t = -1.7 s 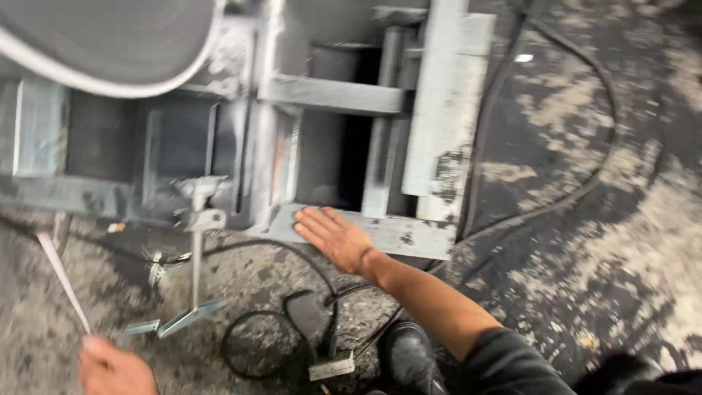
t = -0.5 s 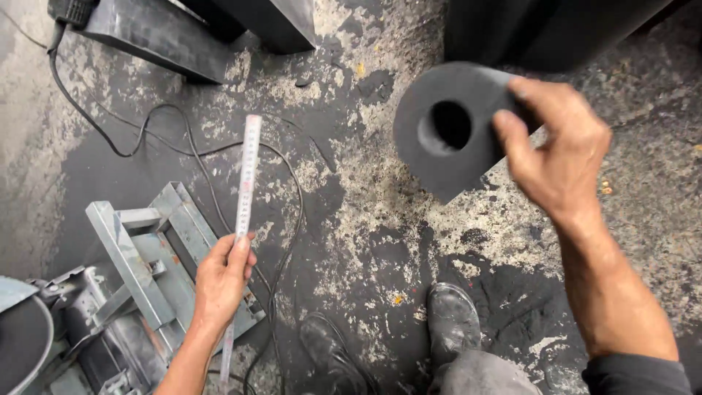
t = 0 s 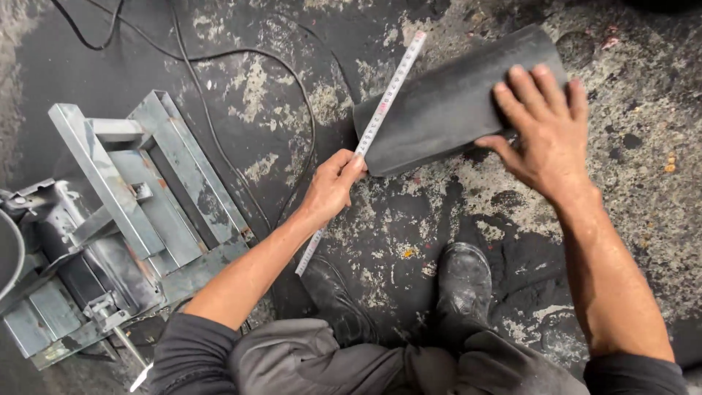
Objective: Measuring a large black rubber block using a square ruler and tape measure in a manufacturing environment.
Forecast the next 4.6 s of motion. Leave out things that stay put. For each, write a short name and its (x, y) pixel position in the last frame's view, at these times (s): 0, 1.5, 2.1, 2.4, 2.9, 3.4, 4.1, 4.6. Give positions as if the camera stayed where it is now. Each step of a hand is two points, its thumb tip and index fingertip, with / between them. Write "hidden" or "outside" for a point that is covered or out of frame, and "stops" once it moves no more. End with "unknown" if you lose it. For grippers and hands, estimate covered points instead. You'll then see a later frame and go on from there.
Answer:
white measuring tape strip: (361, 151) outside (92, 362) (96, 348) (93, 389) (108, 359) (225, 132) (361, 140)
black D-shaped rubber block: (461, 104) hidden hidden hidden hidden (437, 128) stops
metal L-shaped square ruler: hidden hidden (90, 386) (96, 377) outside (176, 368) (438, 143) (496, 115)
left hand: (354, 156)/(360, 166) outside (113, 360)/(97, 369) (125, 346)/(106, 352) (107, 376)/(113, 386) unknown
right hand: (478, 143)/(498, 84) (221, 321)/(213, 313) (179, 315)/(163, 313) (180, 309)/(164, 309) (176, 311)/(160, 309) (183, 364)/(181, 352) (492, 254)/(493, 236) (591, 249)/(580, 245)

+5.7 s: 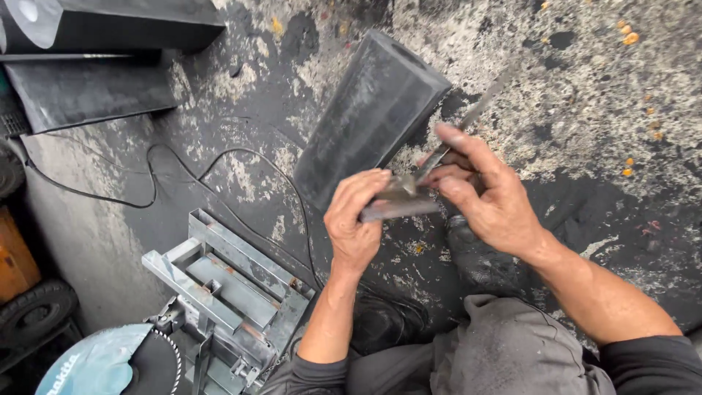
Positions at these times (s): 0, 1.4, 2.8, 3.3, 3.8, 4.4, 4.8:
white measuring tape strip: hidden (343, 57) (341, 50) (344, 48) (346, 55) (305, 103) (308, 110)
metal L-shaped square ruler: (433, 162) (426, 49) (427, 70) (424, 72) (420, 78) (417, 75) (452, 66)
left hand: (390, 195)/(383, 178) (369, 40)/(369, 29) (368, 23)/(366, 17) (364, 24)/(363, 20) (362, 36)/(358, 31) (362, 37)/(357, 33) (360, 51)/(351, 37)
right hand: (448, 175)/(461, 117) (452, 133)/(464, 110) (465, 117)/(445, 128) (452, 115)/(443, 123) (441, 75)/(439, 83) (435, 78)/(435, 89) (468, 70)/(460, 79)

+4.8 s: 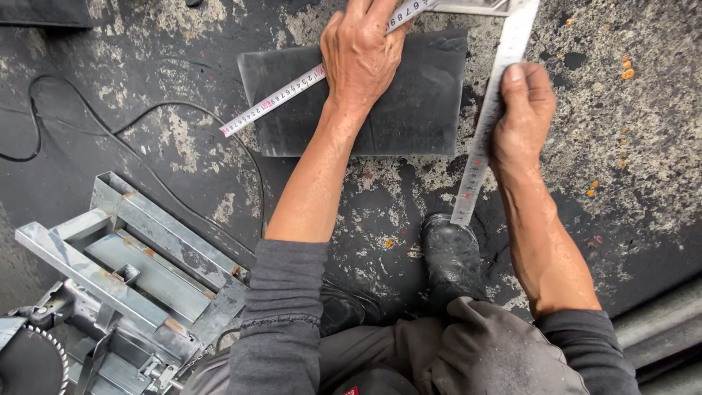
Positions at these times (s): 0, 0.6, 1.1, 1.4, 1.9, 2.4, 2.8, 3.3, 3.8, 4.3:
white measuring tape strip: (322, 72) (232, 71) (236, 100) (239, 108) (191, 147) (170, 152) (216, 153) (227, 21) (234, 24) (236, 26)
black D-shaped rubber block: (362, 101) (358, 88) (350, 103) (337, 108) (337, 108) (337, 108) (331, 86) (330, 76) (336, 78) (339, 79)
metal L-shaped square ruler: (507, 60) (586, 135) (591, 148) (571, 142) (541, 141) (225, 149) (199, 108) (270, 77) (271, 77) (274, 86)
left hand: (404, 15)/outside (242, 75)/(234, 56) (247, 121)/(259, 109) (254, 131)/(268, 124) (192, 142)/(208, 123) (176, 165)/(182, 134) (157, 58)/(186, 60) (238, 10)/(260, 30) (234, 15)/(260, 30) (234, 22)/(266, 31)
right hand: (514, 68)/(499, 76) (596, 135)/(580, 138) (607, 146)/(589, 144) (585, 144)/(567, 141) (548, 150)/(538, 164) (255, 171)/(270, 162) (297, 78)/(285, 27) (297, 83)/(298, 17) (304, 81)/(302, 22) (302, 83)/(305, 23)

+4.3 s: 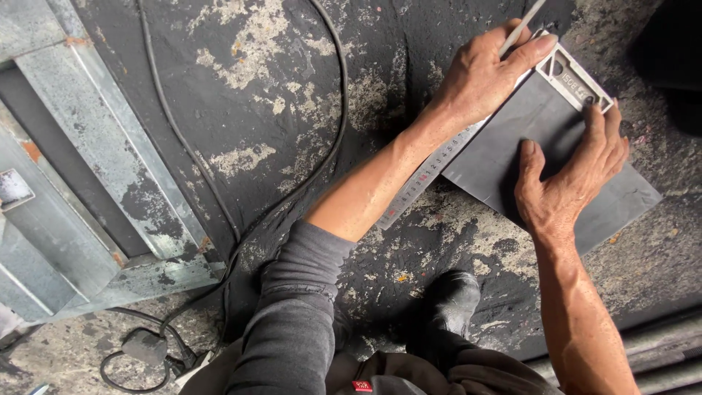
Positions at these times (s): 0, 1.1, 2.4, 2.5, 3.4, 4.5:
white measuring tape strip: (516, 35) (508, 48) (383, 99) (403, 116) (666, 96) (501, 277)
black D-shaped rubber block: (548, 162) (550, 171) (599, 221) (598, 223) (552, 214) (513, 242)
metal L-shaped square ruler: (488, 118) (475, 112) (301, 121) (314, 132) (410, 151) (294, 120)
left hand: (546, 45)/(528, 65) (539, 55)/(543, 48) (405, 118)/(379, 111) (424, 131)/(397, 124) (600, 171)/(576, 165) (497, 284)/(496, 271)
right hand: (527, 144)/(595, 112) (520, 145)/(594, 116) (586, 220)/(627, 203) (587, 224)/(623, 209) (515, 275)/(532, 263) (586, 307)/(580, 298)

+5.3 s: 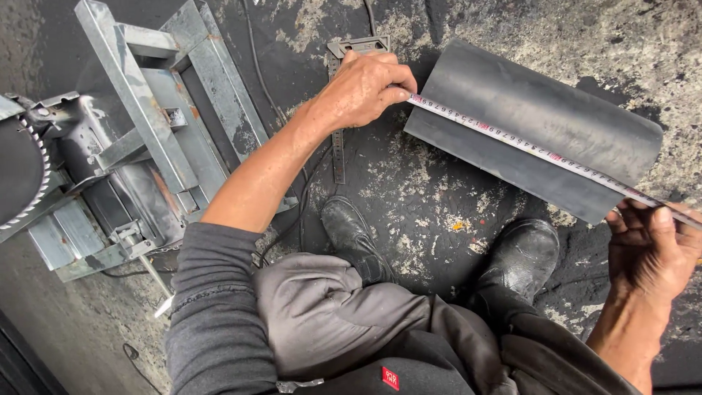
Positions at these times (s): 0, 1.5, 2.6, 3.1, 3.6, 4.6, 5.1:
white measuring tape strip: (554, 158) (547, 173) (549, 177) (540, 173) (540, 173) (598, 83) outside
black D-shaped rubber block: (532, 129) (532, 129) (532, 129) (532, 129) (532, 129) (567, 61) outside
left hand: (407, 96)/(411, 96) (409, 104)/(414, 102) (405, 103)/(412, 103) (402, 104)/(409, 107) (400, 104)/(409, 109) (406, 67)/(407, 60) outside
right hand: (656, 216)/(655, 222) (650, 227)/(654, 224) (636, 231)/(640, 235) (628, 235)/(632, 236) (627, 236)/(632, 237) outside/(690, 87) outside

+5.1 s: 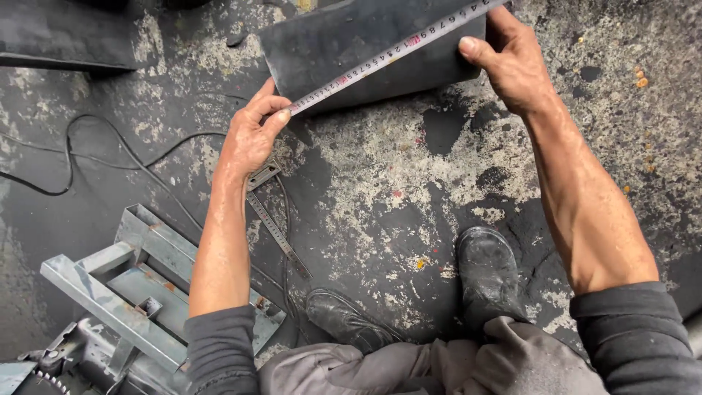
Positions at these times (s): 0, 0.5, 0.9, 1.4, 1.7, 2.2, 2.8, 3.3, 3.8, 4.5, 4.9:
white measuring tape strip: (395, 53) (458, 140) (425, 79) (422, 72) (423, 71) (425, 73) (453, 66) (454, 60) (455, 63) (454, 62) (323, 45)
black D-shaped rubber block: (378, 49) (428, 121) (426, 113) (421, 116) (421, 115) (420, 115) (420, 112) (421, 112) stops
left hand: (287, 115)/(291, 107) (310, 162)/(315, 157) (290, 130)/(299, 127) (299, 115)/(308, 112) (299, 115)/(308, 112) (293, 116)/(305, 113) (298, 119)/(305, 110) (299, 120)/(305, 111) (300, 121)/(306, 113) (297, 121)/(305, 114) (274, 117)/(280, 110)
right hand: (457, 53)/(468, 3) (508, 130)/(509, 89) (507, 91)/(511, 63) (503, 91)/(509, 60) (499, 92)/(511, 61) (499, 93)/(509, 63) (506, 97)/(522, 60) (508, 95)/(520, 58) (535, 41)/(529, 46) (533, 39)/(524, 46) (517, 48)/(519, 39)

